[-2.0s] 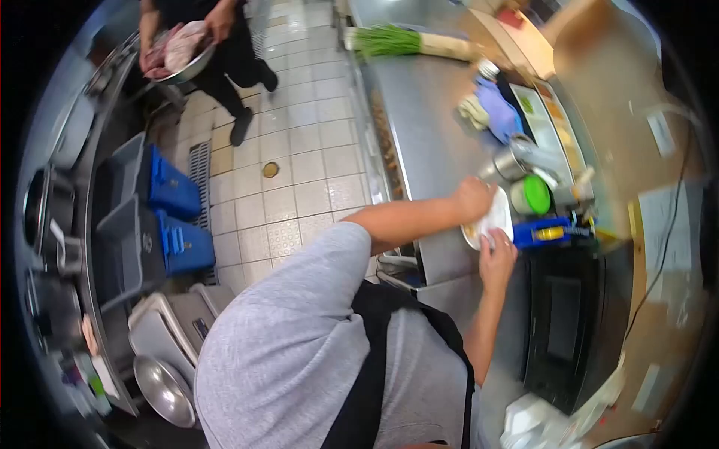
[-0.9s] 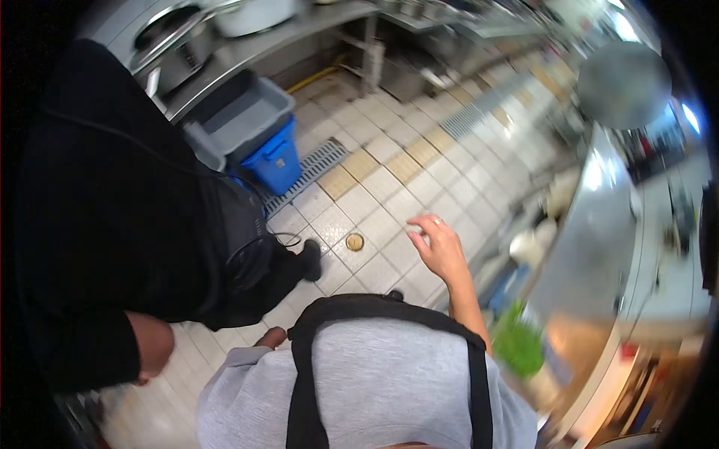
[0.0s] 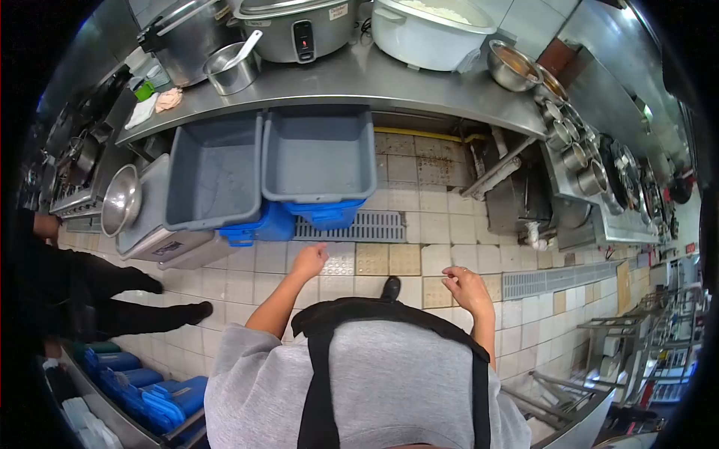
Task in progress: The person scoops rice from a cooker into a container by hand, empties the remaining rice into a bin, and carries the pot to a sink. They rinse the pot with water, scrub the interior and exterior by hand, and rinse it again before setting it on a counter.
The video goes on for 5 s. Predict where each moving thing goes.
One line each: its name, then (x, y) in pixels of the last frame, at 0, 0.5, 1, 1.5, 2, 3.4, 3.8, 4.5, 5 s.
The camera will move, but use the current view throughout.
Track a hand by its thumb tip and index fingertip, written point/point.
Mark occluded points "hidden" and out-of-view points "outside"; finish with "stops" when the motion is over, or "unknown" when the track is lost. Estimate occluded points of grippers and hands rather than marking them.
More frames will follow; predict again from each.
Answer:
yellow plastic bowl: hidden (447, 17) (447, 17) (439, 14) (414, 1) (421, 2) outside outside (398, 5)
left hand: (327, 255)/(324, 246) (351, 188)/(348, 185) (393, 77)/(391, 75) (411, 9)/(409, 3) outside stops
right hand: (446, 281)/(447, 273) (453, 162)/(450, 158) (480, 23)/(475, 18) (451, 24)/(431, 19) (418, 5)/outside outside outside outside outside

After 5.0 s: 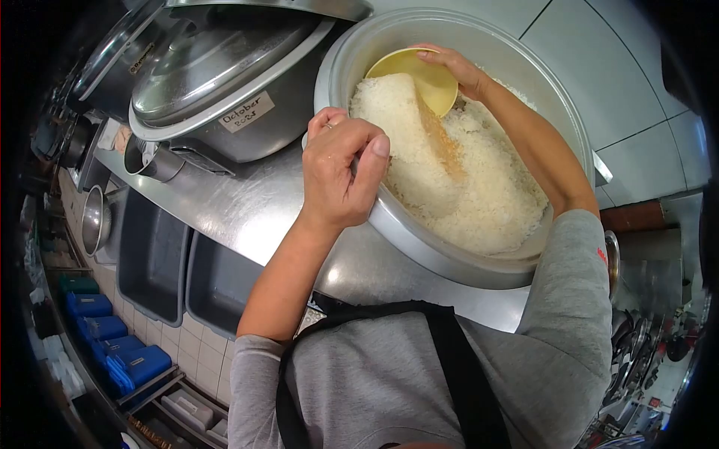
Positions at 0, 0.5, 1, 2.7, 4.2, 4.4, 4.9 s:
large metal rice cooker pot: (452, 146) (459, 151) (462, 150) (194, 335) (155, 375) (159, 376) (160, 377)
yellow plastic bowl: (416, 81) (392, 74) (557, 151) (145, 136) (175, 330) (150, 352) (174, 367)
mass of cooked rice: (447, 166) (453, 171) (510, 194) (171, 423) (154, 388) (180, 376) (183, 362)
left hand: (387, 142)/(381, 151) (376, 139)/(374, 153) (363, 176)/(332, 133) outside (139, 392)/(131, 388) (136, 386)/(130, 380) (137, 387)/(132, 382)
right hand: (417, 55)/(406, 55) (408, 62)/(385, 69) (578, 155)/(565, 127) (117, 182)/(163, 116) (170, 313)/(156, 324) (158, 348)/(135, 358) (180, 376)/(178, 378)

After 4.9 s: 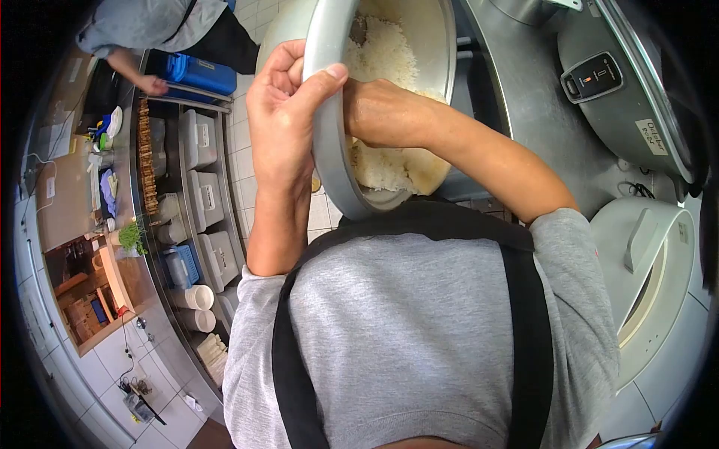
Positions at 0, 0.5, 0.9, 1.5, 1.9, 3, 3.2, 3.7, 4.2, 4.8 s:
large metal rice cooker pot: (365, 101) (356, 106) (323, 103) (347, 84) (357, 80) (350, 83) (351, 81) (367, 64) (335, 79) (371, 70)
yellow plastic bowl: (365, 112) (364, 153) (414, 115) (445, 117) (378, 94) (471, 138) (444, 141) (431, 141) (313, 20) (373, 48)
mass of cooked rice: (393, 123) (396, 120) (384, 115) (418, 110) (423, 116) (436, 118) (434, 106) (465, 154) stops
left hand: (341, 65)/(328, 49) (332, 83)/(317, 65) (311, 81)/(295, 64) (350, 80)/(335, 60) (352, 84)/(336, 66) (332, 102)/(320, 81) (326, 91)/(313, 71) (322, 71)/(305, 53) (249, 79)/(239, 63) (272, 60)/(271, 47)
right hand: (349, 125)/(338, 122) (373, 159)/(355, 164) (438, 125)/(405, 147) (452, 100)/(425, 105) (384, 119)/(364, 121) (456, 140)/(450, 133) (452, 144)/(434, 126) (435, 151)/(415, 133) (356, 37)/(312, 19) (397, 63)/(360, 54)

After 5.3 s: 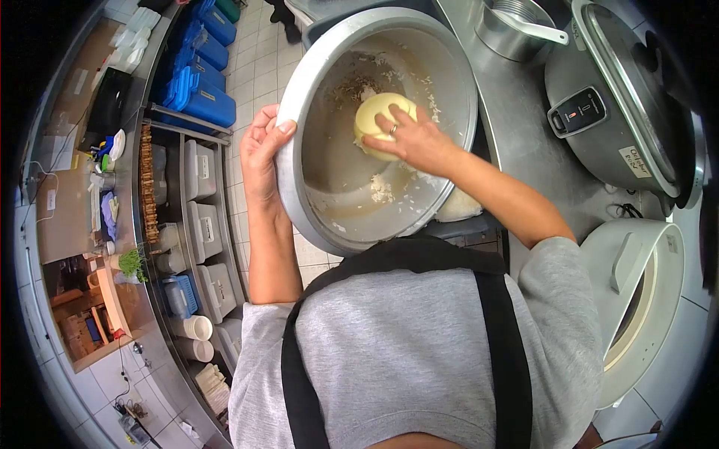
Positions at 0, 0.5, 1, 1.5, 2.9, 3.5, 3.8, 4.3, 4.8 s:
large metal rice cooker pot: (376, 129) (364, 131) (367, 140) (368, 134) (363, 142) (364, 142) (358, 138) (361, 139) (355, 135)
yellow plastic bowl: (385, 125) (390, 101) (380, 115) (409, 137) (411, 133) (409, 108) (414, 131) (388, 97) (417, 110)
left hand: (291, 123)/(289, 110) (284, 124)/(282, 111) (289, 125)/(285, 112) (287, 123)/(285, 111) (281, 128)/(281, 113) (280, 126)/(281, 111) stops
right hand: (401, 138)/(367, 135) (408, 102)/(372, 96) (395, 134)/(364, 125) (422, 144)/(395, 135) (408, 170)/(391, 161) (424, 126)/(402, 107) (421, 145)/(396, 128) (405, 115)/(376, 96) (409, 117)/(387, 107)

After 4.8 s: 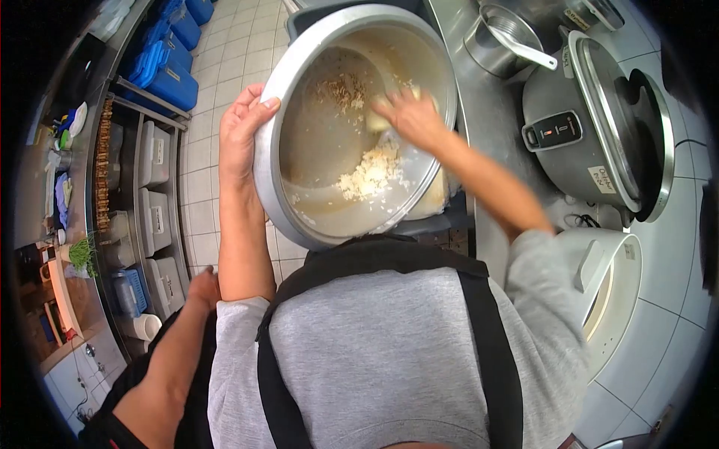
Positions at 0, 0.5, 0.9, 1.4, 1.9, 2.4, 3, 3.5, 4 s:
large metal rice cooker pot: (355, 126) (347, 135) (341, 128) (333, 120) (330, 123) (227, 129) (150, 111) (191, 31) outside
yellow plastic bowl: (391, 110) (375, 165) (372, 178) (328, 171) (355, 163) (418, 140) (449, 130) (449, 130) hidden
left hand: (276, 100)/(276, 87) (273, 110)/(273, 94) (296, 147)/(286, 128) (278, 148)/(263, 130) (278, 153)/(264, 134) (166, 180)/(157, 166) (135, 94)/(133, 93) (166, 24)/(165, 25) outside
right hand: (394, 116)/(373, 103) (384, 182)/(362, 159) (394, 176)/(359, 176) (348, 176)/(319, 179) (370, 171)/(344, 167) (409, 178)/(388, 151) (325, 132)/(318, 113) (327, 13)/(323, 6) outside

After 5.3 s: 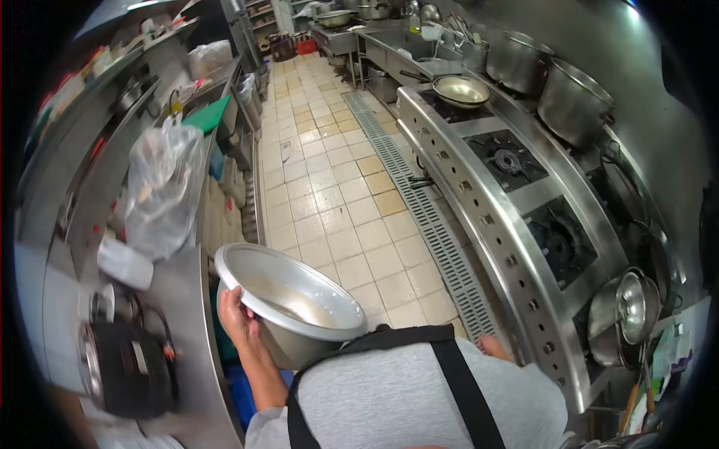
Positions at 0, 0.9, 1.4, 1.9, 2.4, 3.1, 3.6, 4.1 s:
large metal rice cooker pot: (290, 303) (274, 107) (295, 58) (328, 21) (355, 7) (384, 32) (388, 46) (387, 37)
chrome faucet handle: hidden hidden hidden (418, 31) (418, 31) (409, 25) (402, 17) hidden
left hand: (238, 288)/(235, 292) (251, 90)/(250, 92) (282, 46)/(282, 47) (312, 16)/(312, 15) (344, 5)/(346, 4) (374, 26)/(377, 27) (374, 37)/(375, 37) (407, 27)/(409, 29)
right hand: (477, 337)/(476, 344) (388, 183)/(391, 188) (351, 81)/(352, 82) (364, 49)/(365, 50) (374, 27)/(374, 26) (403, 25)/(405, 25) (400, 25)/(401, 24) (427, 39)/(430, 38)

